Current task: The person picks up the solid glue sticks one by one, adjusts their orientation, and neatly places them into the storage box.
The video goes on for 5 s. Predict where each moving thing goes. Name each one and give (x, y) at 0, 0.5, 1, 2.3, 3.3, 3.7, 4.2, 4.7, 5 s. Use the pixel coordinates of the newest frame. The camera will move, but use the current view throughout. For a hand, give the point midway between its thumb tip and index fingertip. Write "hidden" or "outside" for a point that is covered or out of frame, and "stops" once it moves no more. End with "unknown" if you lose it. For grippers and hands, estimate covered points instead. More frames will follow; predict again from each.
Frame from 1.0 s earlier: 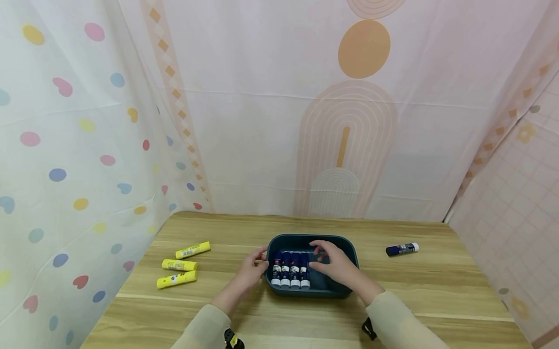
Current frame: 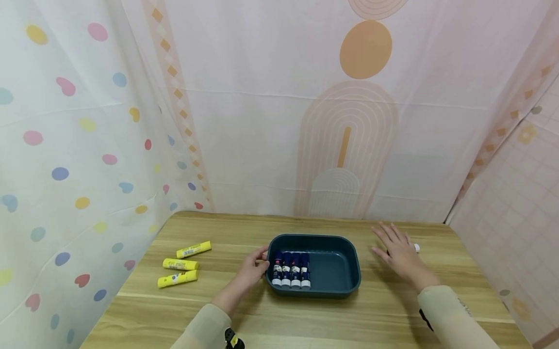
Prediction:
dark blue glue stick: (404, 250) (404, 250) (403, 251) (394, 253) (361, 249) (341, 258) (322, 269) (316, 271) (314, 271)
right hand: (357, 237) (375, 246) (383, 251) (374, 243) (346, 237) (325, 244) (305, 257) (298, 260) (296, 259)

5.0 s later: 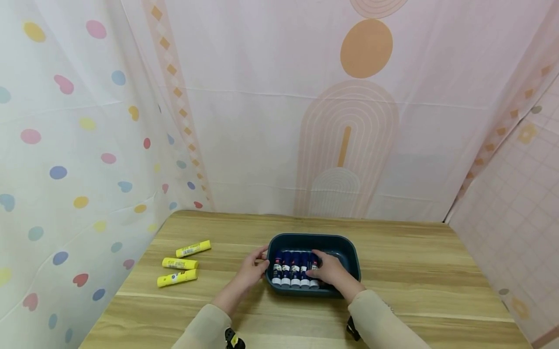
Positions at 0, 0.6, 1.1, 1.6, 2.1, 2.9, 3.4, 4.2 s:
yellow glue stick: (177, 277) (177, 277) (177, 277) (177, 277) (177, 277) (183, 281) (203, 262) (239, 257)
left hand: (256, 252) (256, 252) (242, 251) (214, 261) (180, 271) (179, 276) (195, 253) (227, 245)
right hand: (296, 258) (305, 252) (334, 240) (341, 252) stops

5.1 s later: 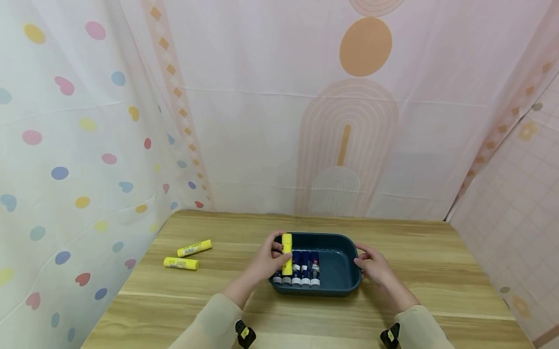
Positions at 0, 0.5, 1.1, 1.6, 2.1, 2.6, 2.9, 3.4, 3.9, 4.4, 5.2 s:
yellow glue stick: (286, 254) (309, 258) (325, 265) (326, 267) stops
left hand: (276, 242) (298, 246) (316, 252) (317, 256) (315, 259) (300, 240) (277, 236) (234, 245) (191, 256) (181, 263) (181, 264)

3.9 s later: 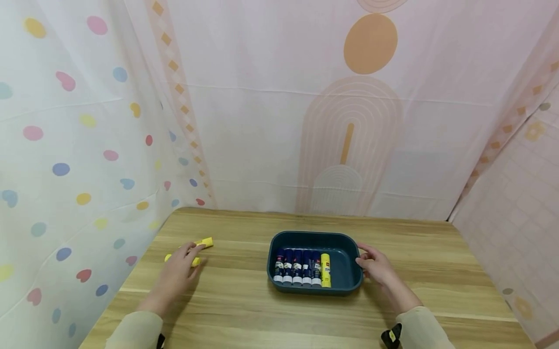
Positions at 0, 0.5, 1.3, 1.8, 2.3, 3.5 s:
yellow glue stick: (183, 260) (183, 261) (185, 264) (194, 257) (210, 256) (267, 246)
left hand: (192, 253) (182, 261) (182, 261) (184, 243) (194, 241) (256, 234)

